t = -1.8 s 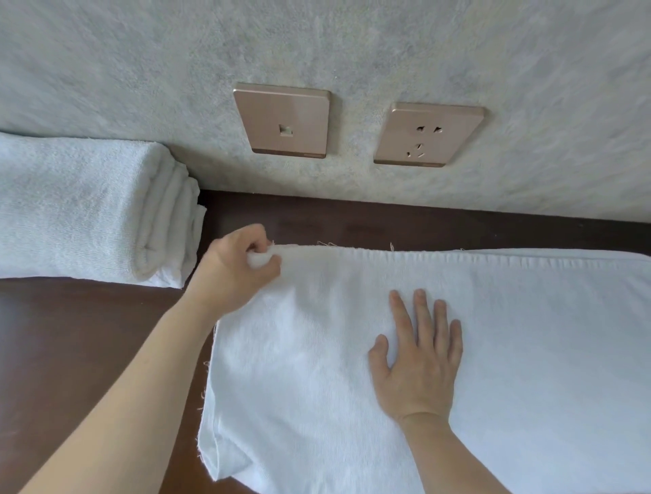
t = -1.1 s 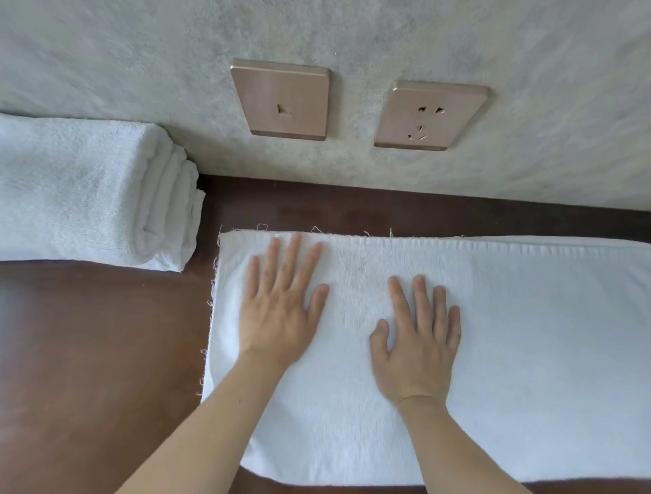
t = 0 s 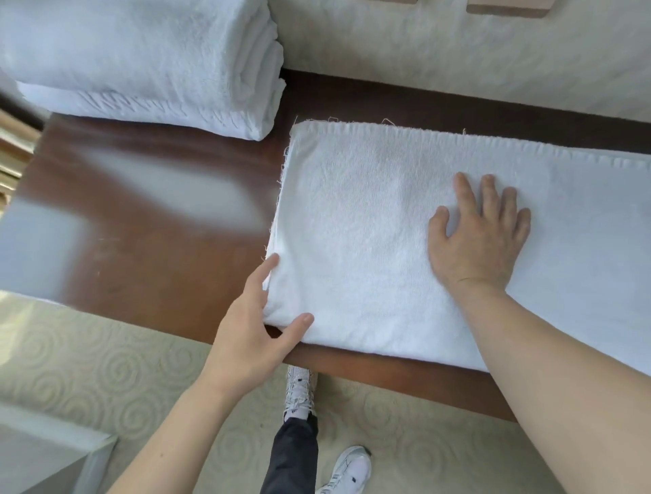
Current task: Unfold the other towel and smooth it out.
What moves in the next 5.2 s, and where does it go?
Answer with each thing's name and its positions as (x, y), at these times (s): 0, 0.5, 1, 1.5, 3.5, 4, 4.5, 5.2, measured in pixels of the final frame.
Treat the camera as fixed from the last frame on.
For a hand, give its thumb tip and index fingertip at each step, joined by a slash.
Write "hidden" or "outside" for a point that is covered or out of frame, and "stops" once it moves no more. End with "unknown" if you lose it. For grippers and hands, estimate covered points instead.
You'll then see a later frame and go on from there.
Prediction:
white towel: (503, 250) (492, 256) (509, 252) (522, 251) (551, 277) (570, 263) (603, 259) (519, 238)
left hand: (311, 320)/(281, 258) (360, 277)/(352, 237) (417, 229)/(419, 186) (417, 186)/(418, 146) outside outside outside (616, 106)/(634, 156)

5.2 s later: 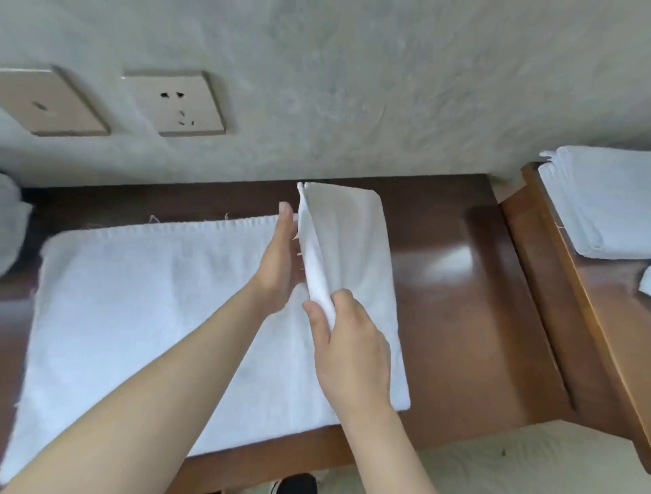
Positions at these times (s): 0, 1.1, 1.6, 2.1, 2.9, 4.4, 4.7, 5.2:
white towel: (234, 326) (119, 330) (149, 325) (141, 338) (212, 326) (182, 271) (192, 247) (202, 243)
left hand: (285, 199)/(331, 221) (43, 296)/(26, 288) (28, 436)/(11, 424) (7, 458)/outside (80, 280)/(84, 273) (117, 300)/(123, 297) (136, 204)/(134, 206) (194, 222)/(197, 192)
right hand: (307, 304)/(326, 318) outside (139, 335)/(142, 300) (133, 319)/(148, 261) (226, 327)/(266, 292) (218, 305)/(251, 300) (210, 211)/(229, 213) (227, 205)/(234, 195)

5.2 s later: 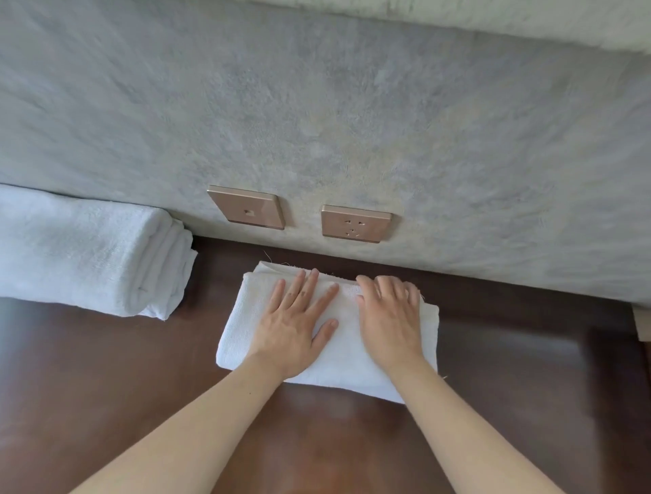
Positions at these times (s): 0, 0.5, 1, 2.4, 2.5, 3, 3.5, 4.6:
white towel: (331, 331) (338, 336) (329, 333) outside outside outside outside outside
left hand: (333, 317)/(334, 280) (319, 313)/(318, 274) (305, 320)/(305, 279) outside outside outside outside outside/(31, 181)
right hand: (358, 297)/(362, 284) (383, 317)/(402, 287) (364, 328)/(377, 295) (111, 242)/(131, 260) (75, 218)/(104, 235) (121, 204)/(170, 221) (131, 207)/(175, 234) (27, 224)/(79, 191)

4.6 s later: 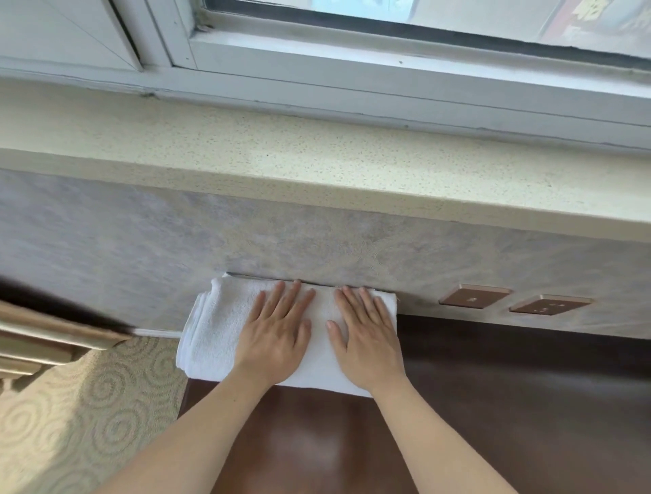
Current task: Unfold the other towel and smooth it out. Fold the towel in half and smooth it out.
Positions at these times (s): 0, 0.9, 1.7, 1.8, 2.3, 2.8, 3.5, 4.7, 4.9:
white towel: (303, 334) (303, 334) (304, 323) (302, 323) (297, 329) (300, 310) stops
left hand: (306, 317)/(309, 284) (268, 336)/(267, 305) (295, 378)/(304, 308) (283, 378)/(280, 301) (330, 376)/(328, 326) outside outside outside outside
right hand: (331, 321)/(340, 289) (362, 331)/(383, 300) (316, 377)/(332, 307) (333, 383)/(356, 307) (393, 382)/(419, 327) outside outside outside outside

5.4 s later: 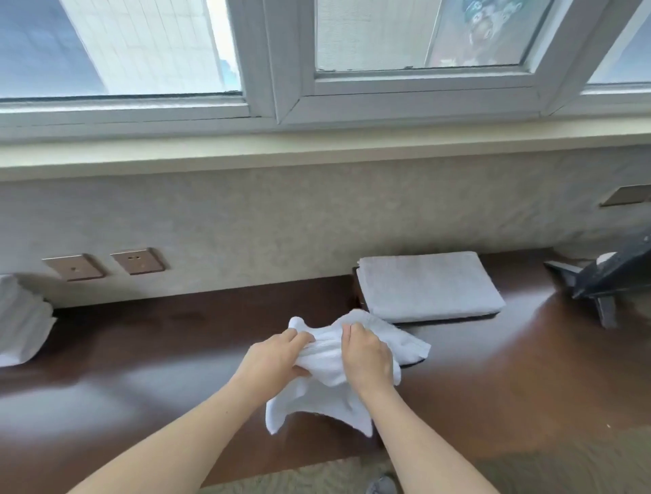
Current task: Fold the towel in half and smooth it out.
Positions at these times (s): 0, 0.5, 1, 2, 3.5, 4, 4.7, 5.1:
white hand towel: (334, 365) (130, 373) (140, 355) (169, 357) (233, 378) (233, 378) (235, 372) (243, 363)
left hand: (310, 365)/(312, 339) (89, 373)/(89, 360) (156, 380)/(151, 358) (188, 381)/(208, 357) (305, 317)/(297, 341) (304, 329)/(306, 344) (305, 336)/(291, 324) (316, 320)/(315, 310)
right hand: (346, 323)/(350, 337) (171, 321)/(187, 337) (197, 349)/(207, 356) (275, 352)/(277, 328) (282, 374)/(307, 362) stops

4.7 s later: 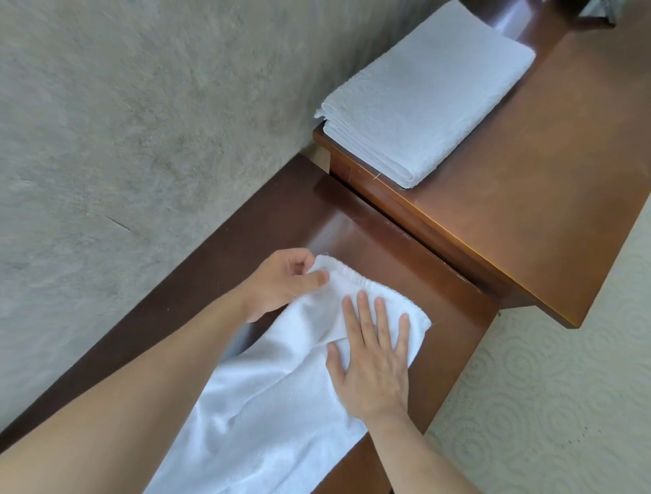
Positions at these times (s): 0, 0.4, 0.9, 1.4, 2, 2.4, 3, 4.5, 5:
white hand towel: (280, 402) (273, 378) (262, 384) (235, 418) (242, 418) (235, 427) (242, 424) (222, 471) outside
left hand: (330, 276)/(300, 276) (317, 242)/(304, 231) (300, 261)/(293, 244) (303, 370)/(255, 336) (305, 369)/(256, 332) (306, 368)/(253, 334) (306, 367)/(251, 334) outside outside
right hand: (332, 343)/(353, 300) (333, 343)/(353, 300) (334, 344)/(354, 300) (330, 345)/(352, 301) (324, 277)/(328, 239) (271, 262)/(267, 228) (316, 359)/(307, 317) outside/(166, 447) outside

